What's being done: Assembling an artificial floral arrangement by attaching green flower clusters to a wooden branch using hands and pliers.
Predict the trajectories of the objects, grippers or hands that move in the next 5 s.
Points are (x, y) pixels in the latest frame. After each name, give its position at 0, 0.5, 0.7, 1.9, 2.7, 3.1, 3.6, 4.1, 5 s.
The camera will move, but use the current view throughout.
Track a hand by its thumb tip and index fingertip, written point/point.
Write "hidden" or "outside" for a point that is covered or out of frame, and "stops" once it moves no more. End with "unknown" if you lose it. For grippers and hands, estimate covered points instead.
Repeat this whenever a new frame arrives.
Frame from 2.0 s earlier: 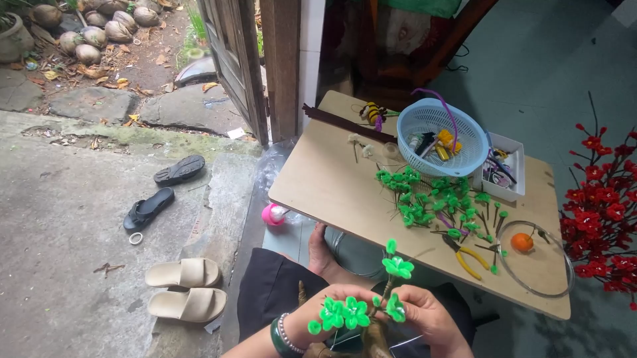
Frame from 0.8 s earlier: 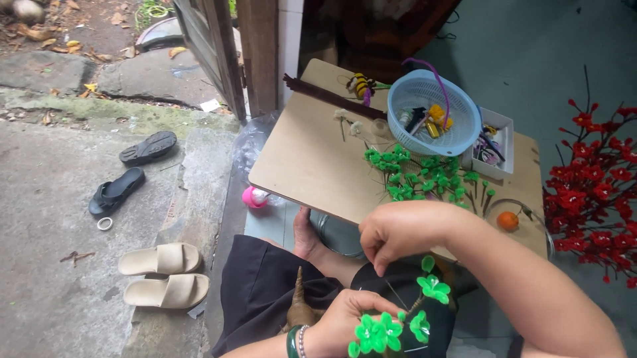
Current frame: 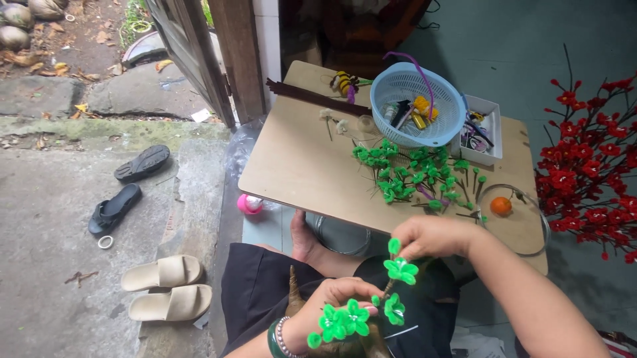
brown branch with green flowers: (366, 333) (365, 327) (366, 322) (373, 326) (368, 319) (368, 314) (369, 314) (367, 308) (363, 310)
brown floral tape strip: (426, 265) (422, 280) (429, 285) hidden hidden hidden hidden hidden hidden
left hand: (376, 312)/(384, 297) (369, 298)/(374, 288) (370, 296)/(376, 283) (376, 309)/(378, 294) (373, 290)/(370, 284) (372, 293)/(368, 277) (372, 291)/(366, 253) (368, 281)/(354, 266) (351, 317)/(348, 277)
right hand: (400, 265)/(400, 264) (441, 275)/(436, 281) (450, 287)/(442, 290) (398, 321)/(391, 298) (399, 309)/(391, 291) (402, 278)/(390, 271) (391, 275)/(371, 264) (382, 263)/(381, 265) (349, 261)/(355, 268)

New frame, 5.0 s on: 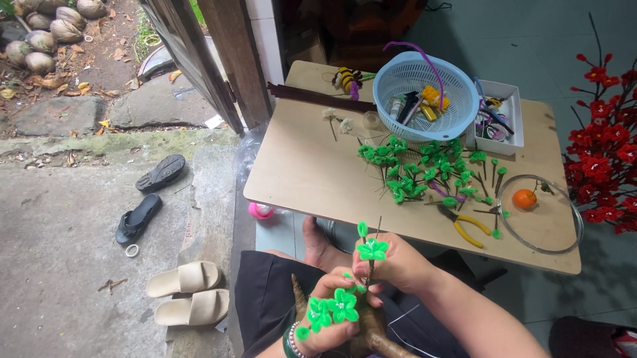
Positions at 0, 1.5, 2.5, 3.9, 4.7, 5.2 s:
brown branch with green flowers: (366, 320) (374, 334) (373, 334) (371, 338) (361, 327) (361, 328)
brown floral tape strip: hidden (439, 267) (439, 269) (407, 242) (429, 304) (404, 336)
left hand: (354, 329)/(349, 286) outside/(364, 297) outside/(361, 292) (362, 357)/(345, 263) (352, 353)/(341, 268) (361, 355)/(327, 255)
right hand: (352, 269)/(359, 274) (360, 277)/(359, 265) (356, 265)/(359, 260) (357, 249)/(356, 244) (371, 295)/(378, 296) outside/(414, 344)

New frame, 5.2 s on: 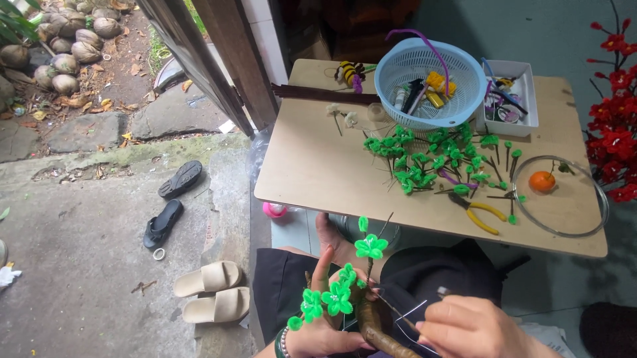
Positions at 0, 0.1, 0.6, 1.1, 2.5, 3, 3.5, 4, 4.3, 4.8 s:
brown branch with green flowers: (365, 316) (363, 314) (337, 274) (334, 283) (309, 324) (355, 289) (353, 270) (353, 279) (357, 304) (299, 308)
brown floral tape strip: (410, 322) (393, 335) (370, 346) (341, 288) hidden (417, 357) outside (394, 278) (409, 300) (416, 302)
left hand: (366, 342)/(330, 247) (366, 341)/(328, 247) (345, 291)/(287, 210) (334, 303)/(307, 215) (306, 321)/(295, 252) (356, 291)/(312, 209) (360, 266)/(293, 220) (349, 285)/(360, 258) (343, 302)/(356, 292) (306, 303)/(311, 313)
right hand: (421, 344)/(420, 331) (410, 342)/(416, 335) (389, 271)/(395, 280) (378, 265)/(380, 271) (366, 335)/(381, 321) (430, 278)/(441, 281) (436, 284)/(428, 283) (426, 240)/(423, 241) (452, 261)/(466, 266) (383, 253)/(372, 246)

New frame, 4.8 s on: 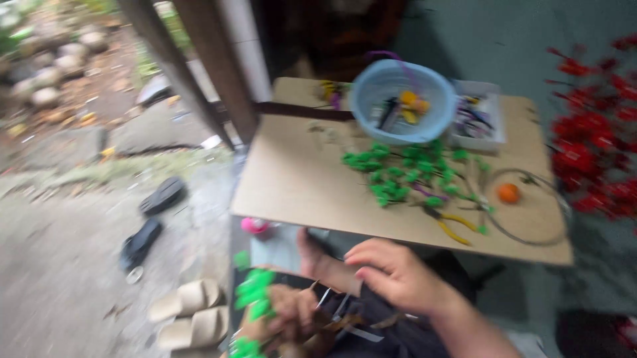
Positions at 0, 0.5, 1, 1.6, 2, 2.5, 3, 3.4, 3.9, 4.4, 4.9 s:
brown branch with green flowers: (274, 328) (279, 344) (292, 350) (315, 343) (312, 339) (310, 321) (320, 308) (341, 309) (348, 327) (345, 333) (348, 329)
yellow-handled pliers: (446, 222) (447, 221) (471, 221) (348, 303) (346, 304) (398, 219) (418, 195) stops
brown floral tape strip: (373, 322) (353, 335) (357, 317) (361, 312) (363, 309) (365, 305) (356, 286) (450, 255) stops
left hand: (281, 323)/(287, 333) (278, 340)/(299, 342) (293, 336)/(312, 328) (333, 329)/(343, 322) (327, 326)/(336, 319) (328, 273)/(295, 228) (317, 258)/(339, 251) (326, 332)/(337, 274) (330, 344)/(347, 292) (317, 302)/(330, 271) (337, 311)/(338, 305)
right hand: (361, 271)/(350, 263) (447, 230)/(457, 226) (468, 231)/(465, 227) (350, 317)/(375, 298) (348, 316)/(374, 298) (392, 232)/(413, 229) (358, 287)/(358, 291) (424, 231)/(430, 209) (350, 299)/(347, 301) (352, 307)/(352, 304) (355, 303)/(356, 300)

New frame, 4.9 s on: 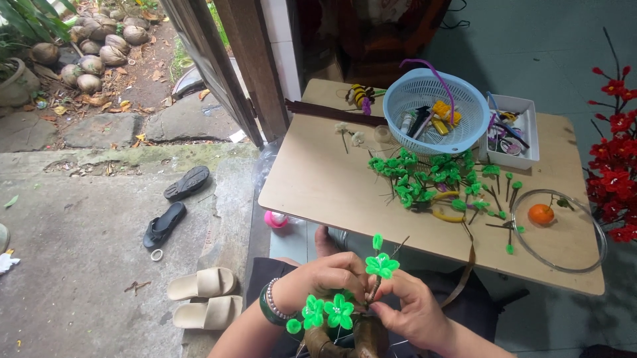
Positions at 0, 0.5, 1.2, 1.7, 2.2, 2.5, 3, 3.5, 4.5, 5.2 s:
brown branch with green flowers: (366, 328) (364, 334) (370, 335) (373, 332) (372, 336) (368, 331) (373, 330) (359, 316) (365, 228) (343, 209)
left hand: (358, 309)/(359, 303) (359, 322)/(364, 307) (373, 326)/(376, 316) (369, 323)/(371, 310) (371, 325)/(371, 313) (369, 331)/(371, 311) (372, 317)/(371, 301) (356, 290)/(354, 255) (388, 202)/(351, 180) (326, 139)/(327, 133)
right hand: (372, 304)/(374, 302) (368, 304)/(366, 294) (381, 320)/(382, 322) (389, 305)/(389, 306) (377, 317)/(378, 314) (364, 311)/(385, 317) (377, 305)/(397, 298) (366, 290)/(376, 292) (382, 253)/(361, 227) (370, 244)/(349, 228)

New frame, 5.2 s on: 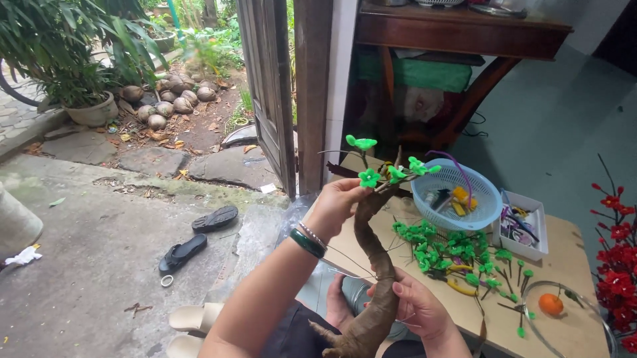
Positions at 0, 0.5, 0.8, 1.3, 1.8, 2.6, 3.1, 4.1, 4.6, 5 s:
brown branch with green flowers: (374, 249) (378, 240) (404, 181) (379, 190) (394, 187) (395, 203) (414, 224) (384, 201) (395, 206) (401, 219)
left hand: (371, 189)/(372, 185) (344, 192)/(346, 187) (304, 178)/(308, 171) (335, 208)/(338, 200) (348, 195)/(350, 185) (361, 230)/(368, 211) (363, 239)/(369, 206) (361, 221)/(353, 210) (342, 236)/(333, 210) (344, 265)/(335, 238)
right hand: (394, 284)/(375, 270) (377, 272)/(376, 260) (373, 228)/(399, 209) (356, 235)/(377, 224) (365, 236)/(373, 224) (347, 268)/(373, 234) (359, 262)/(370, 232) (349, 261)/(367, 239) (348, 256)/(366, 225) (343, 254)/(362, 234)

